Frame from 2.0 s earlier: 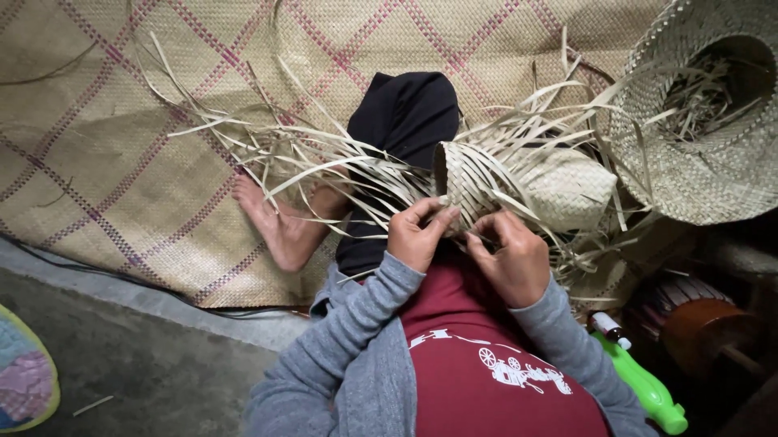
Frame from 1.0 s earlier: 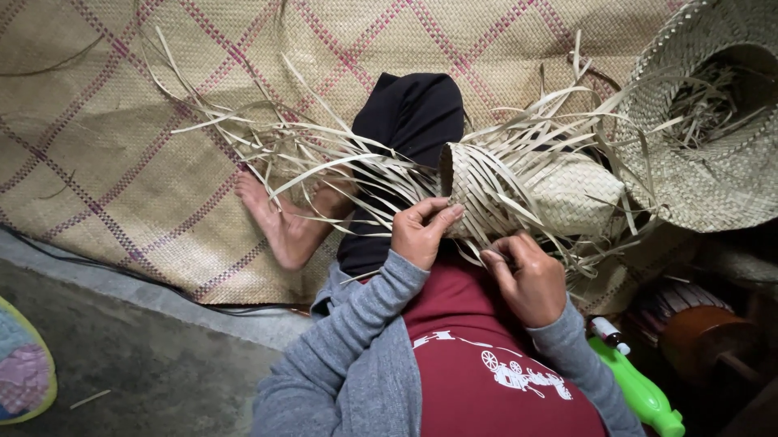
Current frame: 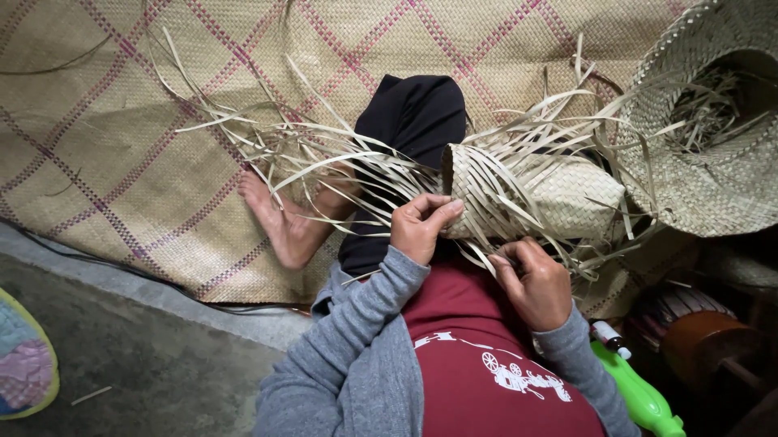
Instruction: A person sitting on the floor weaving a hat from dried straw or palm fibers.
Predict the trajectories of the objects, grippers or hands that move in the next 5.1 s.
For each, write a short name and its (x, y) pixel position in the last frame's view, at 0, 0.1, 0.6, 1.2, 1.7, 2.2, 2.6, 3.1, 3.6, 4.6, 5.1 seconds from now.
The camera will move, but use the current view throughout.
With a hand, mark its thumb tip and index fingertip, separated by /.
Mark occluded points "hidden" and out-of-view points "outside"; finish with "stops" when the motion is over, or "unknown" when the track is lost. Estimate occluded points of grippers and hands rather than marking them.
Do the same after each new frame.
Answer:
left hand: (465, 206)/(456, 200) (459, 202)/(456, 203) (464, 216)/(448, 181) (446, 203)/(449, 185) (454, 208)/(448, 197) (462, 217)/(455, 201) (473, 221)/(470, 209) (459, 211)/(460, 206) (462, 224)/(469, 212) stops
right hand: (494, 260)/(500, 260) (493, 259)/(500, 260) (498, 256)/(502, 255) (497, 246)/(504, 233) (494, 250)/(481, 237) (496, 241)/(484, 236) (496, 236)/(485, 229) (496, 245)/(482, 232) (496, 256)/(487, 237) (500, 247)/(486, 231) (505, 250)/(487, 233)

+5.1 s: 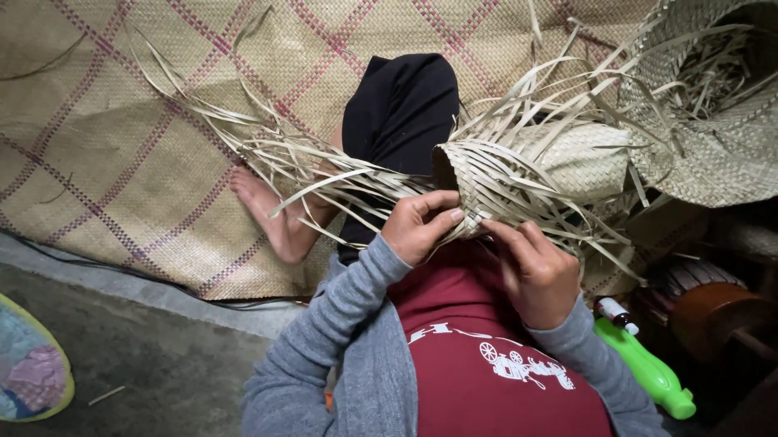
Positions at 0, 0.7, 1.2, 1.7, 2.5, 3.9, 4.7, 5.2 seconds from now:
partly woven straw piece with loose strands: (526, 171) (527, 171) (526, 171) (529, 172) (527, 170) (562, 173) (561, 171) (547, 167)
left hand: (463, 217)/(470, 202) (461, 216)/(465, 206) (462, 214)/(465, 202) (462, 216)/(464, 205) (459, 216)/(465, 200) (462, 232)/(470, 239) (399, 235)/(423, 226) (447, 206)/(445, 208)
right hand: (504, 238)/(483, 223) (502, 250)/(481, 227) (497, 233)/(480, 224) (499, 237)/(486, 229) (487, 229)/(486, 222) stops

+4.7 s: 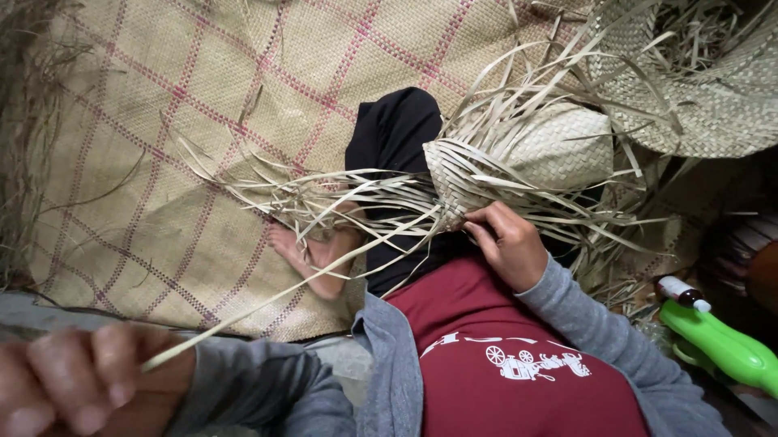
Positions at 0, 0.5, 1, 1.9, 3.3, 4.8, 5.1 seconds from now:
left hand: (364, 252)/(383, 239) (433, 217)/(433, 218) (417, 218)/(421, 215) (414, 215)/(418, 213) (440, 213)/(441, 208) (449, 220)/(443, 211) (441, 222)/(442, 208)

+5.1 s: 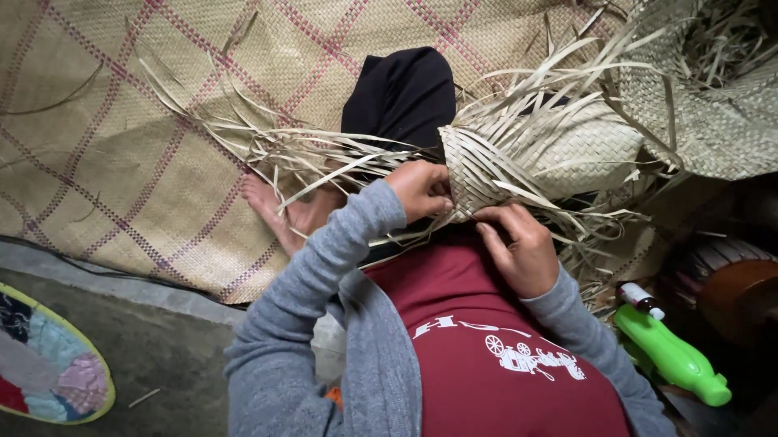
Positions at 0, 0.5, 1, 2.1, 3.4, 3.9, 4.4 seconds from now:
partly woven straw piece with loose strands: (535, 157) (530, 149) (531, 149) (533, 138) (528, 131) (522, 132) (532, 129)
left hand: (448, 209)/(450, 195) (398, 166)/(423, 151) (447, 210)/(448, 196) (470, 188)/(458, 186) (447, 164)/(436, 160) (440, 163)/(432, 159) (450, 142)/(435, 138)
right hand: (480, 223)/(475, 214) (493, 232)/(475, 207) (486, 224)/(475, 202) (484, 210)/(476, 191) (503, 234)/(490, 210) (538, 259)/(533, 242) (597, 265)/(597, 262)

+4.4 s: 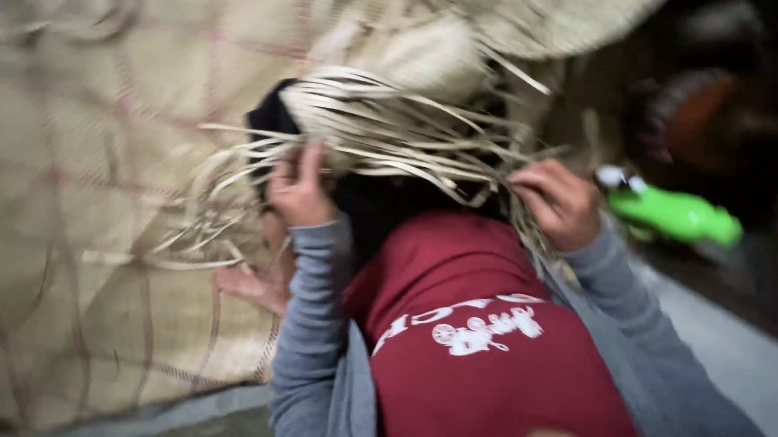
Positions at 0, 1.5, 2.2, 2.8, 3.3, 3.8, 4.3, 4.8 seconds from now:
partly woven straw piece with loose strands: (383, 91) (403, 132) (396, 131) (404, 119) (398, 125) (409, 121) (397, 124) (400, 121)
left hand: (322, 142)/(308, 145) (327, 192)/(319, 194) (356, 182)/(346, 183) (351, 187)/(345, 181) (349, 187)/(345, 183) (367, 184)/(363, 176) (365, 190)/(355, 181) (358, 187)/(349, 175)
right hand: (513, 185)/(510, 183) (385, 200)/(394, 198) (402, 202)/(411, 199) (497, 203)/(507, 200) (520, 177)/(524, 166) (396, 203)/(396, 196) (385, 202)/(391, 200) (389, 203)/(397, 201)

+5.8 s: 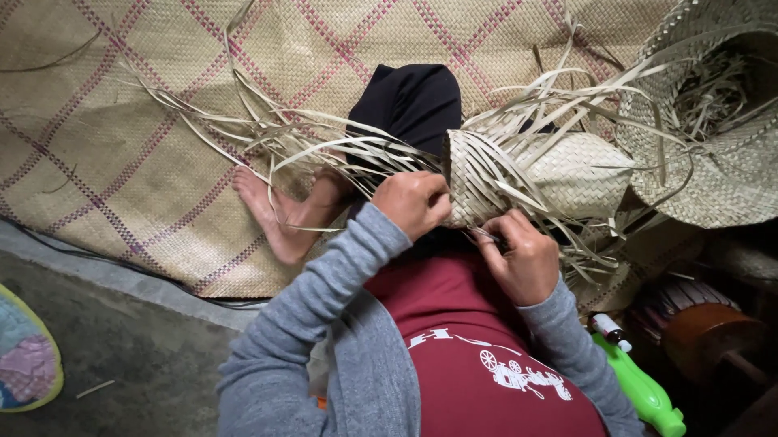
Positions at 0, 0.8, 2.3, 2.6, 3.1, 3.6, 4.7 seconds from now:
partly woven straw piece with loose strands: (532, 177) (529, 170) (502, 184) (507, 185) (506, 181) (510, 180) (514, 178)
white-handled metal weaving tool: hidden hidden (560, 189) (557, 183) (483, 235) (472, 236) hidden
left hand: (447, 197)/(441, 197) (458, 205)/(455, 197) (470, 228)/(471, 219) (472, 226)/(468, 221) (452, 212)/(448, 196) (451, 204)/(442, 194) (451, 205)/(445, 200)
right hand: (479, 232)/(484, 235) (480, 231)/(487, 233) (519, 211)/(501, 200) (511, 205)/(496, 191) (472, 227)/(478, 226) (461, 228)/(468, 230) (468, 234)/(473, 240)

